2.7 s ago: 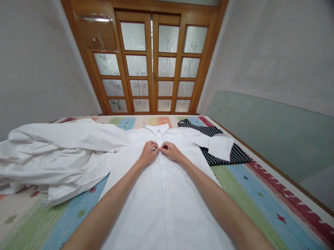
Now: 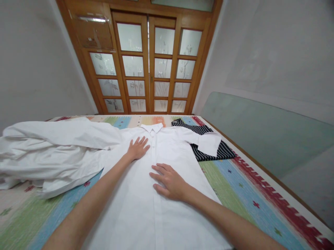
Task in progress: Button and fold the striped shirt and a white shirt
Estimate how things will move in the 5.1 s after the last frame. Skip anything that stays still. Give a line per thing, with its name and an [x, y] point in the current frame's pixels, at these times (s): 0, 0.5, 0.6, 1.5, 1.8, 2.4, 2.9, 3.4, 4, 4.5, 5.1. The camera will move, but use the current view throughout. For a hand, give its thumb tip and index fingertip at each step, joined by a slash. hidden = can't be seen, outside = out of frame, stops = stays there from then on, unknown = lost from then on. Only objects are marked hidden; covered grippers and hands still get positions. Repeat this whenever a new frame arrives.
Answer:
left hand: [148, 146]/[148, 139] [130, 141]/[125, 139] [129, 140]/[126, 140] [130, 135]/[131, 131] [131, 136]/[131, 131] [126, 142]/[128, 138] [132, 183]/[140, 164] outside/[124, 204] [147, 160]/[147, 163] [154, 163]/[153, 165] [154, 164]/[155, 164]
right hand: [155, 187]/[150, 176] [155, 187]/[150, 176] [155, 187]/[150, 175] [156, 188]/[150, 175] [155, 188]/[150, 175] [156, 178]/[155, 163] [153, 193]/[153, 167] [156, 183]/[153, 182] [151, 160]/[152, 158] [156, 158]/[155, 158] [159, 161]/[156, 159]

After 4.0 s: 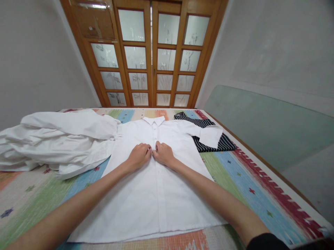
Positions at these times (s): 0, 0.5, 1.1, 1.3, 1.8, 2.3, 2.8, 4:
left hand: [150, 150]/[151, 152] [157, 153]/[156, 154] [157, 154]/[158, 154] [157, 154]/[158, 154] stops
right hand: [154, 150]/[155, 148] [159, 148]/[158, 148] [162, 151]/[158, 149] [163, 152]/[159, 150] [162, 152]/[158, 151] stops

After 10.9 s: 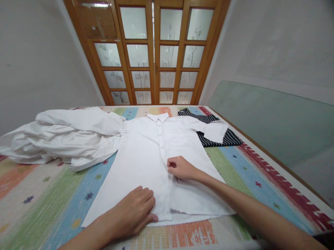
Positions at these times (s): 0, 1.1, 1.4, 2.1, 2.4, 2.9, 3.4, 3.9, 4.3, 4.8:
left hand: [157, 219]/[150, 214] [154, 199]/[145, 202] [141, 186]/[147, 166] unknown

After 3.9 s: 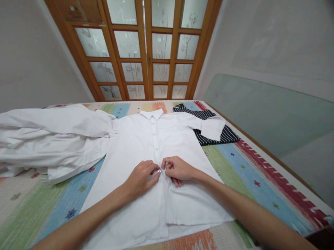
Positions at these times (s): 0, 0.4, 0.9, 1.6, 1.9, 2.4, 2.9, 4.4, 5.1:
right hand: [170, 175]/[164, 172] [170, 175]/[164, 172] [166, 175]/[164, 175] [163, 173]/[164, 174] [162, 172]/[163, 173] [161, 171]/[162, 173] [161, 173]/[163, 174] [164, 173]/[162, 174] [165, 173]/[161, 174]

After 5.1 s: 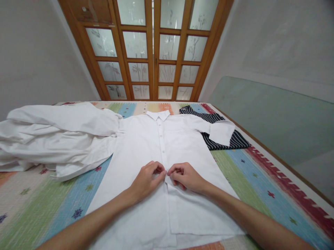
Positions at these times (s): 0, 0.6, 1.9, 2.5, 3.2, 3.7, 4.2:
right hand: [172, 177]/[168, 178] [173, 178]/[168, 179] [169, 179]/[169, 181] [171, 183]/[169, 186] [168, 177]/[167, 176] stops

